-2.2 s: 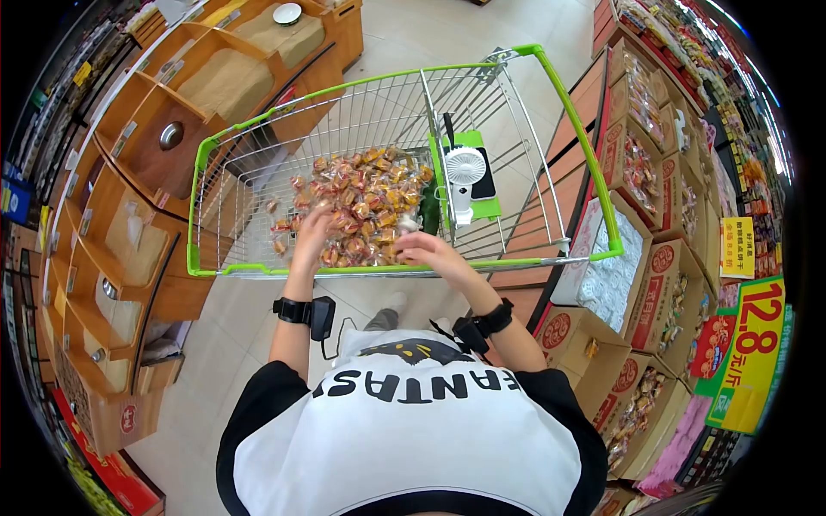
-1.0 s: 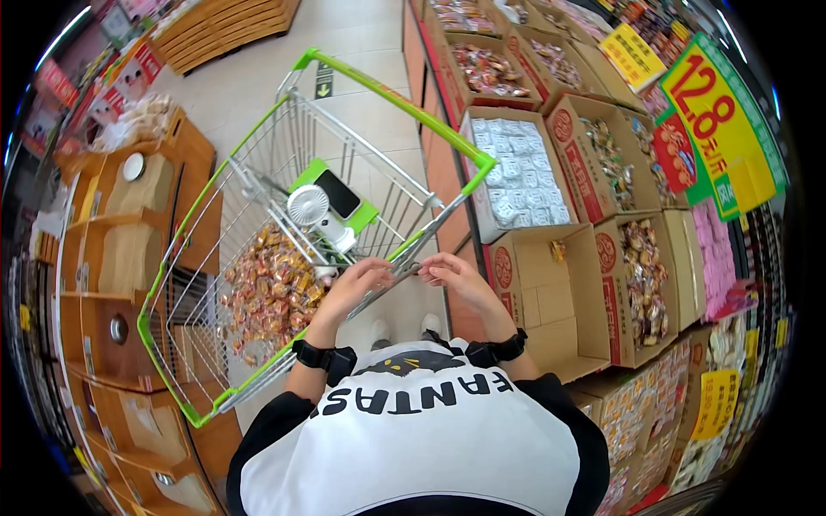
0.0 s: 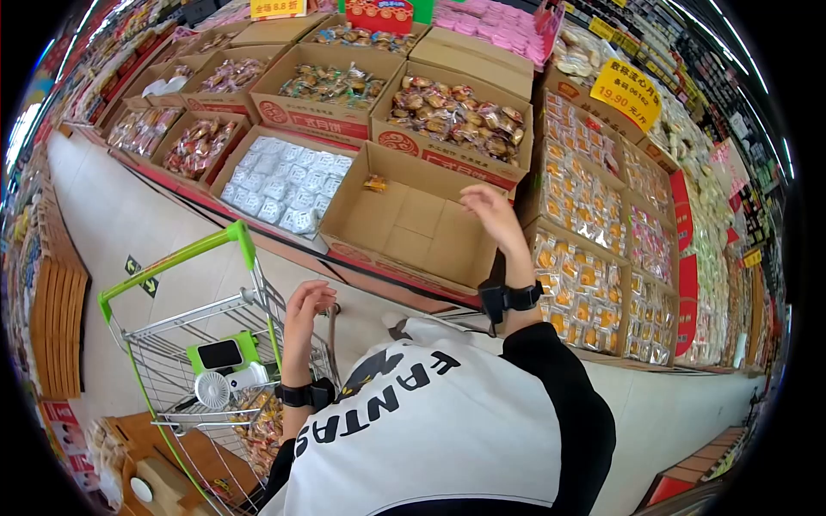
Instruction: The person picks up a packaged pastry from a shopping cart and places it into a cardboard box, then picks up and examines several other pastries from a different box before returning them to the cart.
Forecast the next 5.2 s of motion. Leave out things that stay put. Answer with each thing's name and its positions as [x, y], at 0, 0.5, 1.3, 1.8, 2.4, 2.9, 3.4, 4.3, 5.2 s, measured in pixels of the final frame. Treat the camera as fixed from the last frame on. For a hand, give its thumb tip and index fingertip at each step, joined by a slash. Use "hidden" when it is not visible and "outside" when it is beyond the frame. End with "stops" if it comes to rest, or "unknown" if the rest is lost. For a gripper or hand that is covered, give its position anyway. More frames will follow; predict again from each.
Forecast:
wrapped mooncake with red stripe: hidden hidden hidden hidden hidden hidden [493, 97] [461, 111] [395, 155]
left hand: [316, 288]/[327, 282] [319, 269]/[329, 263] [344, 195]/[352, 192] [373, 180]/[382, 178] [399, 178]/[405, 175] [397, 180]/[405, 178] [384, 179]/[391, 177] [406, 301]/[404, 285] [316, 305]/[328, 293]
right hand: [467, 195]/[462, 191] [519, 152]/[519, 150] [521, 113]/[524, 112] [507, 120]/[513, 101] [499, 134]/[502, 108] [504, 126]/[506, 112] [489, 99]/[496, 91] [462, 110]/[464, 97] [397, 151]/[393, 126]

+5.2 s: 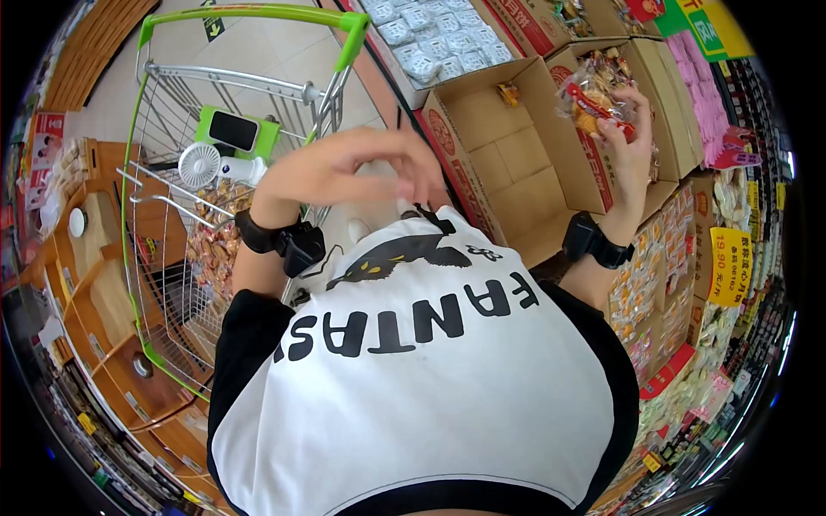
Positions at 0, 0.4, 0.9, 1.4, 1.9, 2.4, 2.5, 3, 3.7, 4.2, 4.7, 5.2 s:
wrapped mooncake with red stripe: [595, 112] [434, 132] [334, 184] [294, 217] [286, 247] [301, 211] [304, 200] [274, 208] [236, 212] [238, 210] [247, 212] [255, 219]
wrapped mooncake with red stripe: [594, 93] [425, 103] [322, 163] hidden hidden hidden hidden hidden [299, 206] [298, 211] [306, 186] [274, 213]
left hand: [411, 184]/[431, 178] [362, 169]/[371, 142] [306, 214]/[309, 199] [264, 224]/[269, 224] [272, 214]/[274, 215] [255, 196]/[260, 184] [263, 205]/[268, 191] [236, 206]/[249, 207] [197, 214]/[210, 217] [199, 218]/[209, 216] [210, 220]/[222, 221] [231, 218]/[243, 226]
right hand: [603, 113]/[617, 91] [444, 149]/[452, 94] [339, 186]/[339, 142] [304, 223]/[301, 184] [307, 261]/[295, 222] [302, 215]/[299, 188] [303, 202]/[302, 178] [304, 215]/[296, 175] [324, 205]/[319, 194] [321, 212]/[299, 190] [325, 191]/[309, 164] [316, 216]/[282, 221]

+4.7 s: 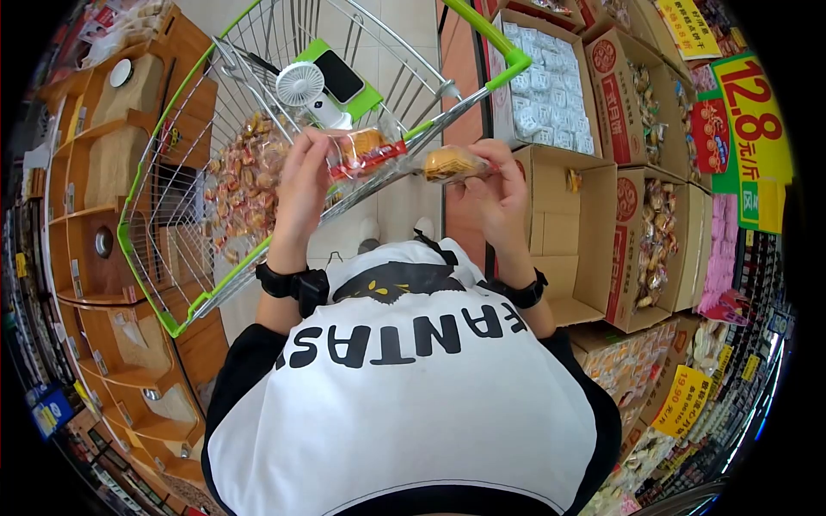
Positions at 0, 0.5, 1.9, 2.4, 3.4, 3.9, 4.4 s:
wrapped mooncake with red stripe: [365, 151] [385, 161] [309, 205] [252, 229] hidden hidden hidden
wrapped mooncake with red stripe: [450, 164] [412, 168] [318, 189] [251, 217] hidden hidden hidden
left hand: [323, 135]/[333, 144] [364, 145]/[367, 161] [301, 190]/[287, 183] [231, 216]/[226, 216] [195, 241]/[193, 233] [246, 216]/[253, 209] [306, 181]/[318, 177]
right hand: [464, 178]/[466, 148] [438, 193]/[429, 179] [344, 219]/[319, 184] [262, 220]/[256, 180] [221, 214]/[215, 190] [295, 220]/[304, 214] [357, 233]/[346, 212]

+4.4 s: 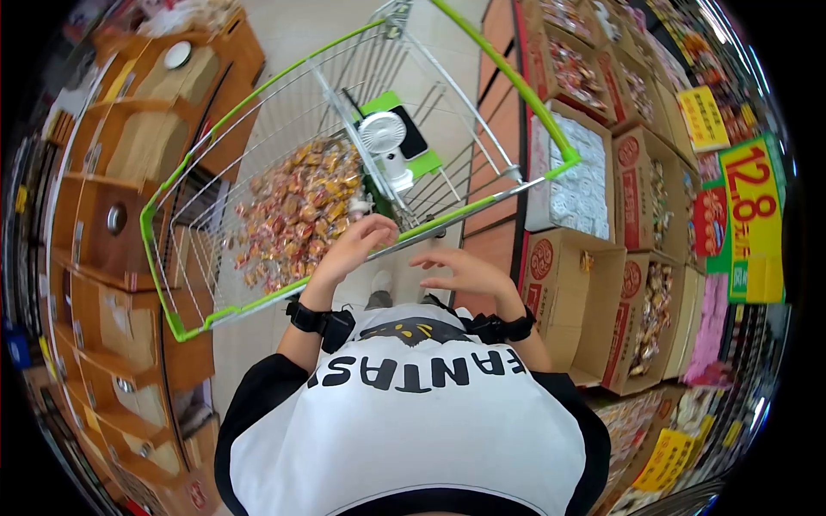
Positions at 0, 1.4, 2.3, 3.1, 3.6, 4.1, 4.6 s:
wrapped mooncake with red stripe: hidden hidden hidden hidden [632, 363] [669, 329] [635, 288]
left hand: [386, 227]/[395, 225] [520, 285]/[521, 277] [558, 261]/[559, 254] [603, 262]/[610, 258] [604, 262]/[610, 260] [610, 263]/[615, 262] [627, 278]/[631, 273]
right hand: [425, 283]/[416, 262] [595, 394]/[595, 404] [646, 382]/[643, 383] [633, 359]/[636, 363] [631, 357]/[636, 364] [668, 330]/[676, 332] [639, 297]/[648, 285]

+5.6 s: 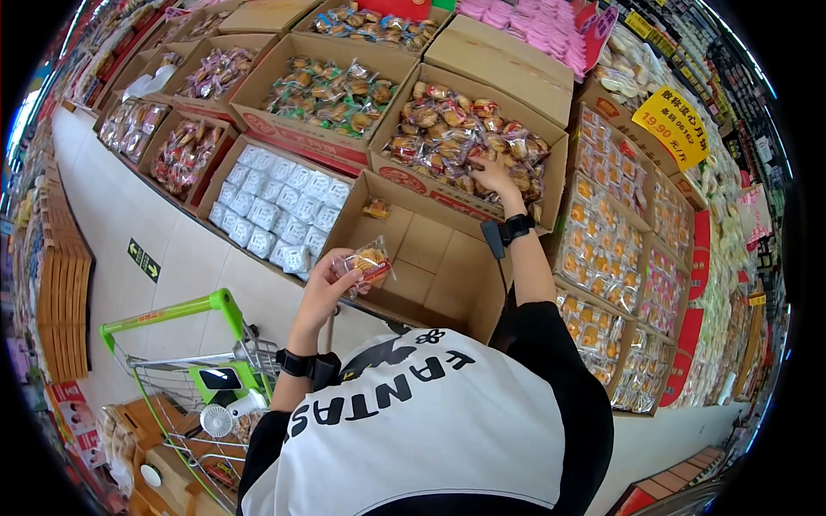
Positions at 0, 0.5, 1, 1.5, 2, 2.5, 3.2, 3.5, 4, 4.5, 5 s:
wrapped mooncake with red stripe: [368, 263] [359, 261] [353, 264] [339, 278] [314, 273] [299, 314] [283, 422] [283, 452] [285, 484] [298, 495] hidden
wrapped mooncake with red stripe: [480, 164] [477, 156] [449, 171] [347, 266] [327, 282] [310, 323] [292, 425] [290, 453] [286, 481] [298, 493] hidden
left hand: [358, 268]/[357, 253] [347, 269]/[347, 254] [341, 270]/[342, 255] [322, 268]/[327, 254] [298, 294]/[298, 273] [314, 344]/[285, 309] [300, 441]/[273, 419] [300, 466]/[274, 450] [293, 492]/[282, 488] [302, 502]/[304, 497] outside
right hand: [472, 170]/[476, 157] [472, 161]/[485, 144] [452, 181]/[454, 155] [355, 274]/[350, 248] [335, 291]/[332, 258] [316, 333]/[316, 301] [304, 428]/[290, 411] [300, 453]/[286, 438] [290, 478]/[283, 469] [299, 493]/[296, 485] [290, 507]/[275, 503]

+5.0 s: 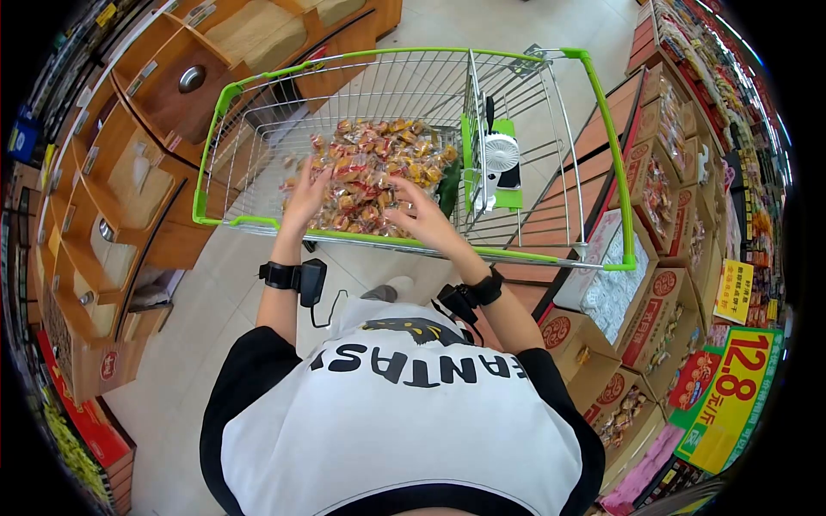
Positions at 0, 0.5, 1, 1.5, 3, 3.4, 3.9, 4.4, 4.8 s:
left hand: [329, 168]/[317, 156] [373, 187]/[379, 185] [497, 248]/[500, 246] [538, 297]/[535, 292] [592, 356]/[592, 357] [604, 358]/[605, 361] [604, 365]/[605, 369] stops
right hand: [388, 209]/[391, 183] [460, 253]/[461, 249] [519, 298]/[526, 305] [533, 353]/[535, 360] [576, 483]/[574, 481] [592, 468]/[590, 467] [581, 456]/[578, 454] [570, 446]/[563, 447] [568, 444]/[563, 448]

